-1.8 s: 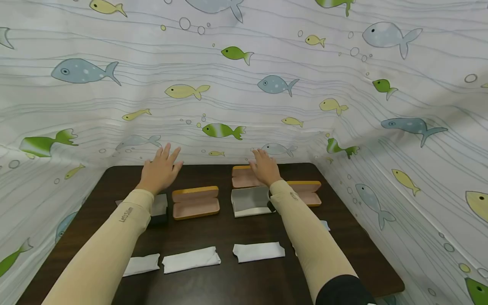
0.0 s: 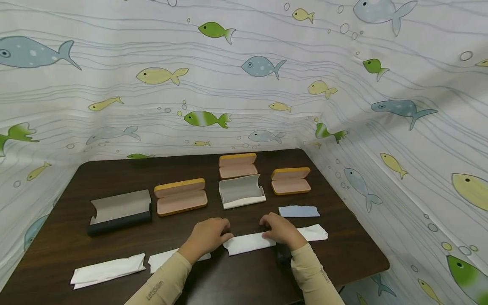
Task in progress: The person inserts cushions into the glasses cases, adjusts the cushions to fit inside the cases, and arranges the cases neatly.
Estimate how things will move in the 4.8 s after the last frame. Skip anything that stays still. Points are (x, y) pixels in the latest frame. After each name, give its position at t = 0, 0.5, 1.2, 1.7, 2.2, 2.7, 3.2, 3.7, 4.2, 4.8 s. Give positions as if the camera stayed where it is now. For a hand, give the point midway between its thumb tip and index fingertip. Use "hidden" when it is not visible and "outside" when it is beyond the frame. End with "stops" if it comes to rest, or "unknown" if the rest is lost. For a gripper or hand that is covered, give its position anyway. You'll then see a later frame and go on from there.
white folded cloth: (249, 243) (249, 242) (249, 244) (249, 243) (244, 226) (240, 208) (240, 197) stops
left hand: (226, 236) (226, 246) (225, 251) (224, 250) (222, 228) (221, 209) (219, 196) (219, 194) (218, 190) (225, 203)
right hand: (258, 233) (260, 237) (260, 238) (258, 239) (255, 221) (252, 202) (250, 190) (250, 187) (250, 187) (252, 194)

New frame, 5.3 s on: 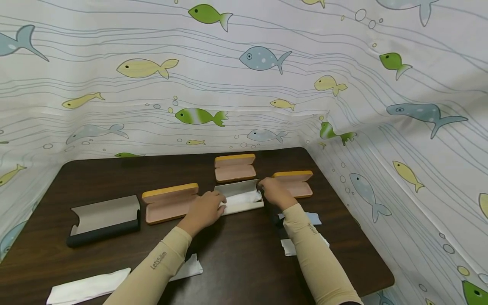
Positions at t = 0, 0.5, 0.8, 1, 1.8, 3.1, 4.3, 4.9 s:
white folded cloth: (186, 269) (186, 269) (186, 269) (186, 269) (186, 269) (186, 269) (162, 279) (160, 280)
left hand: (220, 206) (219, 189) (219, 193) (219, 195) (222, 229) (189, 233) (139, 273) (136, 282)
right hand: (257, 187) (250, 180) (250, 183) (250, 184) (251, 212) (249, 210) (182, 254) (184, 266)

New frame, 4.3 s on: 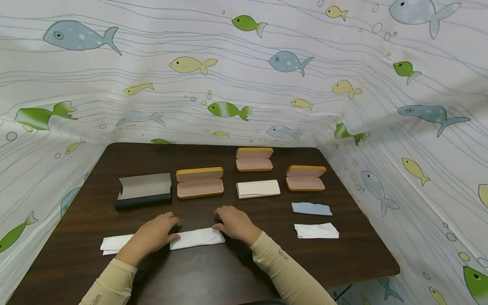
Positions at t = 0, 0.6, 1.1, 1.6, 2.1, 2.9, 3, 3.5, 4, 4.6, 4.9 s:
white folded cloth: (197, 238) (195, 239) (197, 236) (199, 227) (199, 227) (199, 199) (198, 195) (198, 186) stops
left hand: (175, 236) (172, 242) (172, 238) (174, 230) (175, 225) (174, 194) (175, 190) (174, 183) stops
right hand: (209, 225) (210, 235) (211, 232) (211, 221) (211, 220) (210, 193) (210, 190) (209, 182) stops

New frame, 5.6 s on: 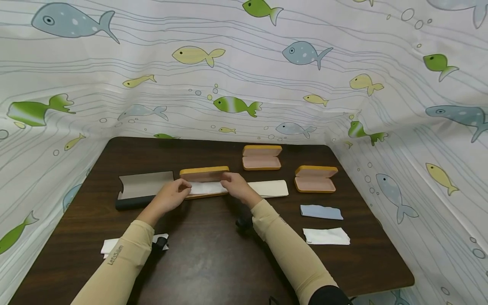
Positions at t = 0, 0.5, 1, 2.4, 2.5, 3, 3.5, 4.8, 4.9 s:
left hand: (186, 189) (189, 194) (175, 176) (181, 179) (181, 179) (180, 182) (179, 184) (182, 194) (182, 195)
right hand: (216, 178) (213, 184) (224, 174) (221, 173) (221, 174) (220, 177) (221, 179) (220, 188) (220, 188)

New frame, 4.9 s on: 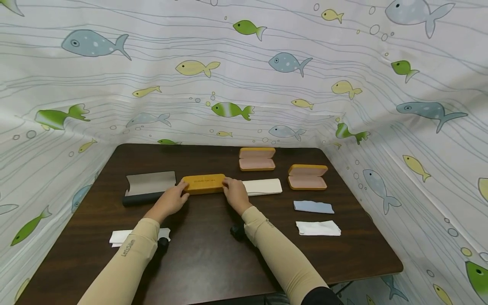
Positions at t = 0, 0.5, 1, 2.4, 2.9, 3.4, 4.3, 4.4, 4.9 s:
white folded cloth: (121, 237) (121, 237) (121, 237) (129, 247) (133, 243) (138, 231) (147, 210) (148, 208) (148, 196)
left hand: (183, 190) (181, 187) (161, 197) (115, 240) (114, 238) (122, 231) (125, 211) (125, 208) (126, 200)
right hand: (217, 185) (215, 185) (194, 193) (155, 238) (157, 237) (159, 223) (161, 208) (162, 207) (162, 198)

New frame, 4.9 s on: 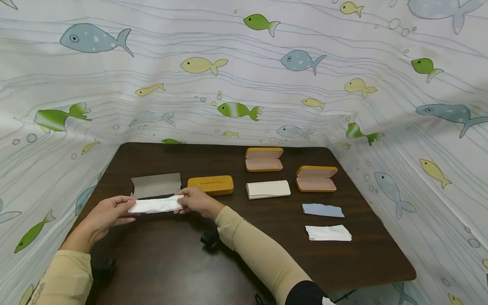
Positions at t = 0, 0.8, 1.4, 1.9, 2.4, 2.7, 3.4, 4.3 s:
white folded cloth: (156, 204) (153, 194) stops
left hand: (130, 204) (128, 192) (127, 189) (130, 191) (129, 194) (129, 193) (127, 186) (130, 186)
right hand: (168, 202) (166, 189) (164, 185) (170, 187) (168, 190) (169, 194) (168, 181) (165, 181)

